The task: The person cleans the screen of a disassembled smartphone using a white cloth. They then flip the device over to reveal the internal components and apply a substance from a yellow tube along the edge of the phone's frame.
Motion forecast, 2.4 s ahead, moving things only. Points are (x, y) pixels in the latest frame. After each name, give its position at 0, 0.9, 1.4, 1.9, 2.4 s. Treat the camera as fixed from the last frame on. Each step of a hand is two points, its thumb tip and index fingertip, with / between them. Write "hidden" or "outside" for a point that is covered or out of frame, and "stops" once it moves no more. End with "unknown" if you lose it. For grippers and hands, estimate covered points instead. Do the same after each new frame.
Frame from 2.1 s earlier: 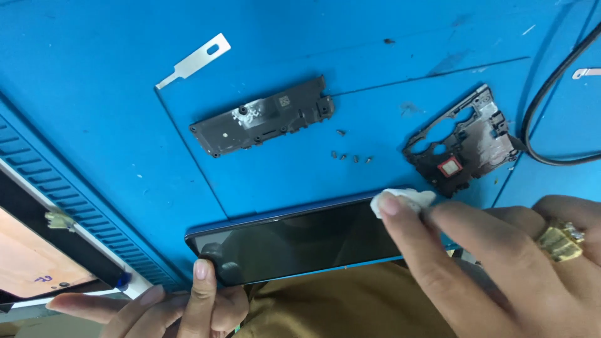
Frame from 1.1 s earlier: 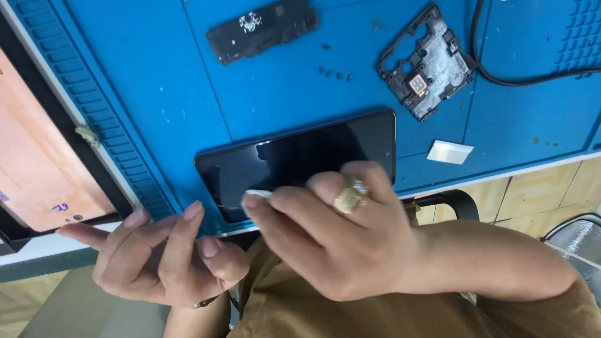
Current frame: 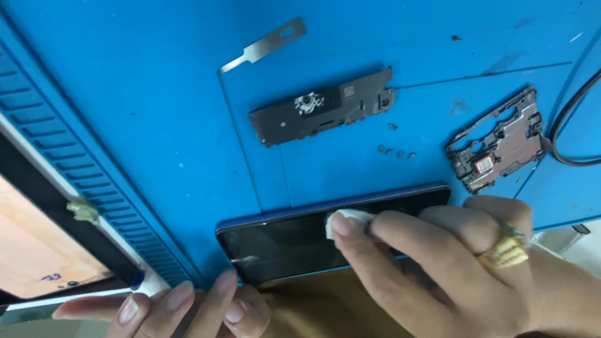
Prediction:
small white cloth: (346, 221) (301, 302) outside outside outside
left hand: (220, 309)/(229, 275) outside outside outside (406, 334)/(391, 330)
right hand: (338, 251)/(339, 228) (293, 301)/(315, 314) outside outside/(423, 324) outside

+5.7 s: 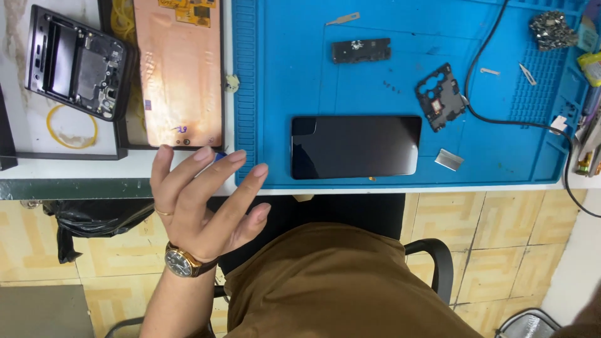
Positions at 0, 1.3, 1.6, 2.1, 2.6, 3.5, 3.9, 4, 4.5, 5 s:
small white cloth: hidden (290, 143) (295, 121) (282, 103) (282, 101) (276, 155) (277, 143) (277, 131) (283, 130) (284, 157)
left hand: (265, 210)/(265, 171) (250, 192)/(256, 164) (250, 191)/(257, 164) (242, 187)/(257, 163) (236, 178)/(257, 164) (236, 181)/(257, 167) (230, 178)/(253, 166) (230, 178)/(253, 166) (240, 172)/(254, 169) (273, 145)/(307, 131)
right hand: (457, 164)/(464, 166) (293, 142)/(289, 144) (296, 122)/(293, 124) (288, 106)/(283, 106) (289, 108)/(281, 106) (281, 158)/(279, 159) (280, 146)/(276, 144) (279, 135)/(275, 132) (287, 136)/(279, 128) (294, 156)/(298, 169)

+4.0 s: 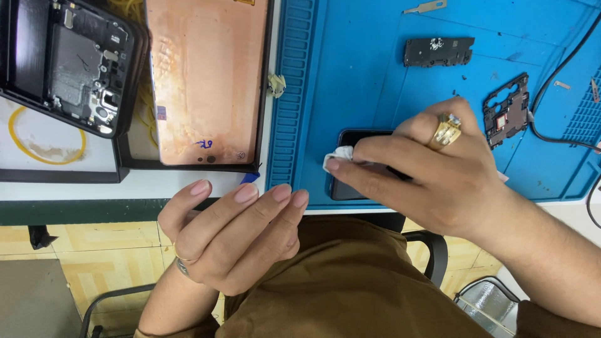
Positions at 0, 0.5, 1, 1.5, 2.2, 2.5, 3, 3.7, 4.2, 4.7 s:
small white cloth: (338, 158) (346, 158) (347, 195) (403, 200) (441, 201) (457, 200) (474, 197) (493, 170) (500, 130) (422, 127)
left hand: (284, 226)/(306, 204) (292, 213)/(306, 206) (345, 188)/(390, 171) (358, 193)/(440, 204) (359, 201)/(422, 191) (358, 201)/(409, 169) (363, 197)/(405, 155) (387, 209)/(397, 151) (384, 212)/(390, 155) (348, 227)/(363, 228)
right hand: (339, 164)/(336, 160) (350, 165)/(342, 156) (364, 197)/(360, 208) (400, 200)/(411, 211) (439, 198)/(442, 206) (451, 200)/(460, 206) (468, 200)/(477, 202) (499, 171)/(497, 170) (495, 133)/(506, 128) (413, 131)/(424, 129)

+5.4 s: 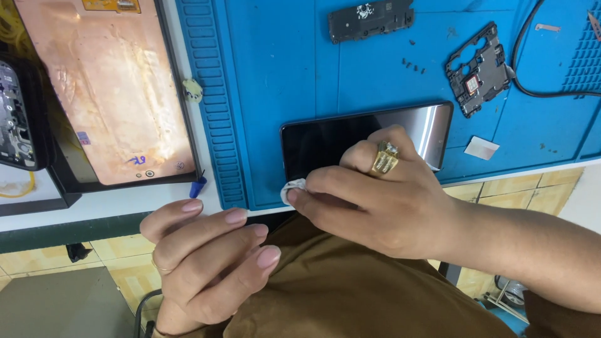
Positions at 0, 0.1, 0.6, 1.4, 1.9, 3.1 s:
small white cloth: (292, 191) (300, 182) (363, 116) (320, 134) (362, 138) (365, 158)
left hand: (264, 241)/(269, 253) (266, 241)/(273, 251) (261, 216)/(288, 207) (255, 228)/(288, 208) (240, 218)/(286, 199) (259, 213)/(301, 202)
right hand: (304, 184)/(296, 193) (310, 176)/(301, 181) (377, 111)/(381, 116) (334, 148)/(338, 154) (381, 151)/(389, 159) (428, 159)/(417, 163)

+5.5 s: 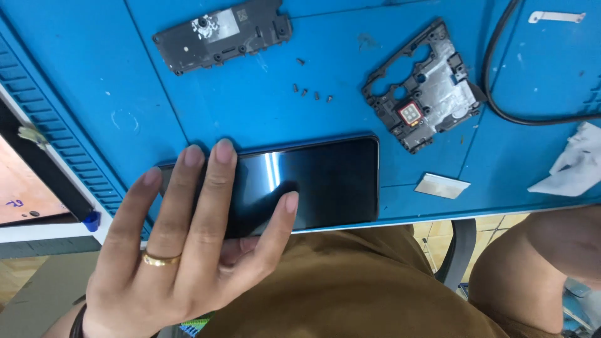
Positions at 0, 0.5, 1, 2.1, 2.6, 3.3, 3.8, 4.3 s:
smartphone with purple frame and open back: (268, 188) (284, 186) (283, 207) (263, 290) (260, 293) (256, 326) (232, 289) (251, 254)
left hand: (286, 226)/(293, 197) (277, 256)/(290, 173) (267, 275)/(241, 230) outside/(246, 283) outside/(243, 282) outside/(237, 331) outside/(216, 293) (235, 331)/(240, 258)

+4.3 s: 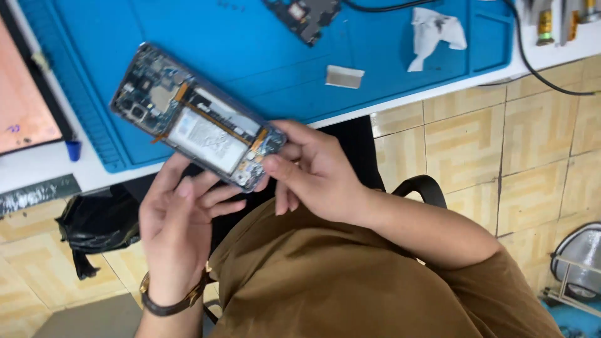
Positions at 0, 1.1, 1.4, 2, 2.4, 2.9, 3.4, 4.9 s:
smartphone with purple frame and open back: (198, 117) (195, 108) (195, 111) (156, 150) (152, 150) (158, 154) (185, 124) (192, 109)
left hand: (189, 184)/(195, 145) (206, 187)/(216, 169) (226, 161)/(245, 158) (201, 203)/(225, 205) (195, 202)/(215, 194) (199, 198)/(208, 190) (207, 186)/(225, 163) (235, 206)/(211, 207)
right hand: (267, 163)/(253, 131) (317, 161)/(301, 163) (306, 164)/(293, 181) (227, 241)/(220, 187) (220, 237)/(210, 200) (226, 225)/(205, 205) (243, 202)/(245, 165) outside

